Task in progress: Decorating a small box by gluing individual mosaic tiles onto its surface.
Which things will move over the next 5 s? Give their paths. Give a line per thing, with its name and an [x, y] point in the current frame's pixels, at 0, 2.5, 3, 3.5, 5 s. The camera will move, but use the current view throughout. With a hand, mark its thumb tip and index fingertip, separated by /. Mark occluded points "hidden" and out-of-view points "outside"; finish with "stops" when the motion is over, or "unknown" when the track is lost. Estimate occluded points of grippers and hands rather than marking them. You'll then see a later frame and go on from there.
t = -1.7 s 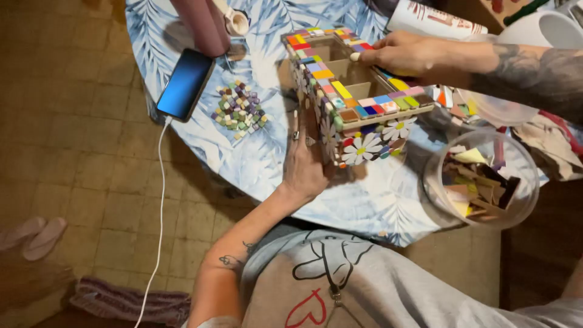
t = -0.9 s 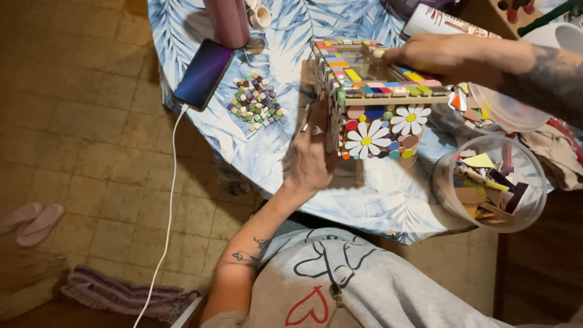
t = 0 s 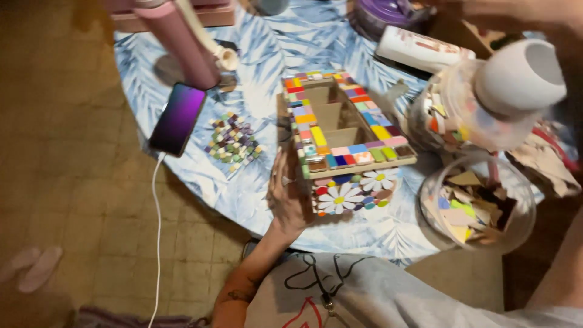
mosaic box with daisies: [344, 146] [341, 139] [340, 113] [337, 111] [337, 120]
white Congo glue bottle: [426, 51] hidden hidden [426, 19] [425, 18]
left hand: [310, 184]/[293, 149] [325, 155]/[257, 110] [314, 140]/[255, 72] [314, 132]/[257, 68] [339, 157]/[259, 78]

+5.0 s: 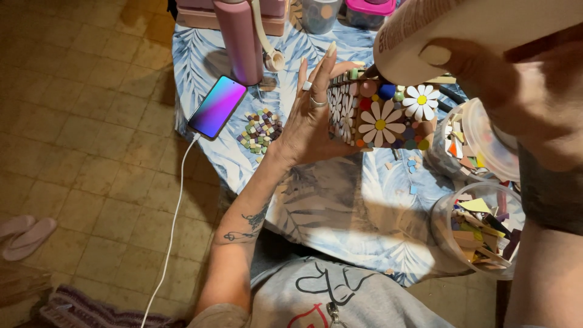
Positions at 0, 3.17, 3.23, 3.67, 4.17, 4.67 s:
mosaic box with daisies: [381, 109] [395, 122] [396, 122] [392, 126] [408, 107] [399, 94]
white Congo glue bottle: [474, 32] hidden [475, 36] [566, 80] [571, 52] [576, 18]
left hand: [372, 148]/[327, 58] [369, 153]/[341, 68] [372, 152]/[343, 68] [368, 150]/[345, 79] [405, 145]/[355, 75] [402, 136]/[338, 66]

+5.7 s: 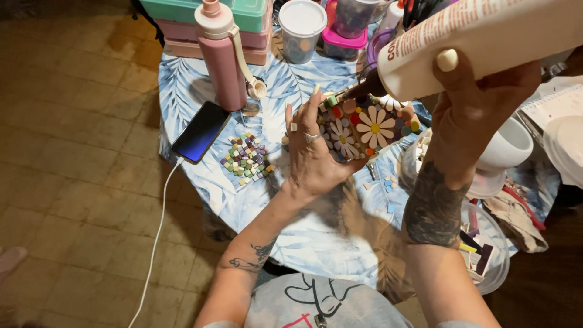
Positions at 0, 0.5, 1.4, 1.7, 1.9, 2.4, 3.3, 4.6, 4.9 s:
white Congo glue bottle: [478, 44] [479, 43] [479, 51] [479, 54] [474, 53] [474, 58] [473, 61] [490, 61] [494, 59]
right hand: [446, 58]/[522, 30] [441, 59]/[521, 40] [460, 59]/[536, 37] [455, 64]/[543, 35] [442, 67]/[529, 46] [441, 72]/[523, 50] [439, 80]/[529, 62] [457, 73]/[550, 61] [465, 71]/[555, 62]

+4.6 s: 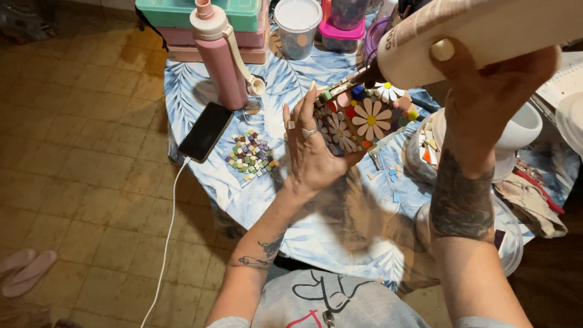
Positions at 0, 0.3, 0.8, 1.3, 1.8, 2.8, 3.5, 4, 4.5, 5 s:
white Congo glue bottle: [474, 35] [477, 32] [487, 31] [490, 33] [500, 27] [508, 28] [515, 29] [515, 29] [506, 28] [497, 29]
right hand: [443, 51]/[532, 28] [451, 48]/[537, 28] [462, 42]/[551, 20] [465, 40]/[559, 17] [474, 33]/[570, 9] [491, 26]/[556, 7] [499, 17]/[568, 10] [502, 20]/[564, 9] [493, 18]/[559, 3] [473, 29]/[567, 7]

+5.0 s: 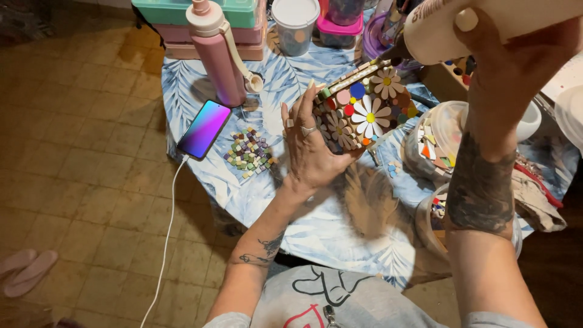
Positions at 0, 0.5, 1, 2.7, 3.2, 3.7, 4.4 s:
mosaic box with daisies: [365, 108] [365, 110] [363, 112] [361, 104] [306, 75] [342, 100] [336, 105]
white Congo glue bottle: [492, 16] [482, 18] [469, 26] hidden [400, 108] [355, 85] [355, 85]
left hand: [366, 146]/[312, 91] [366, 146]/[311, 91] [369, 148]/[310, 91] [367, 142]/[304, 88] [326, 122]/[256, 55] [312, 121]/[258, 54] [330, 143]/[270, 66]
right hand: [470, 21]/outside [455, 29]/[548, 2] [440, 37]/[520, 6] unknown

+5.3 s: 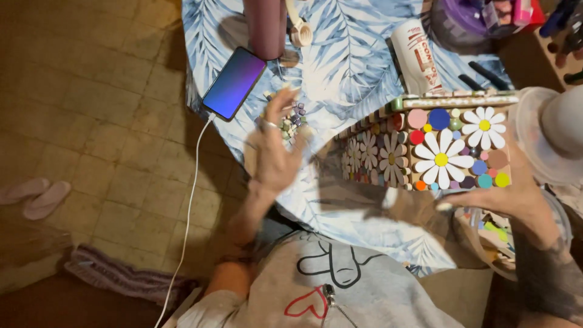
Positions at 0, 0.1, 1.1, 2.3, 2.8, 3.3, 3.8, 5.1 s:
small purple mosaic tile: hidden hidden hidden hidden hidden [423, 242] [425, 253] [408, 112]
left hand: [308, 130]/[287, 89] [281, 124]/[277, 106] [286, 115]/[290, 107] [364, 220]/[362, 208] [409, 257]/[419, 251] [410, 230]/[418, 230] [406, 243]/[413, 247] [348, 186]/[360, 198]
right hand: [498, 115]/[437, 141] [481, 214]/[517, 111] [523, 225]/[511, 195] [493, 276]/[521, 270] [420, 267]/[423, 251] [422, 251]/[430, 239] [437, 269]/[441, 249] [408, 127]/[412, 98]

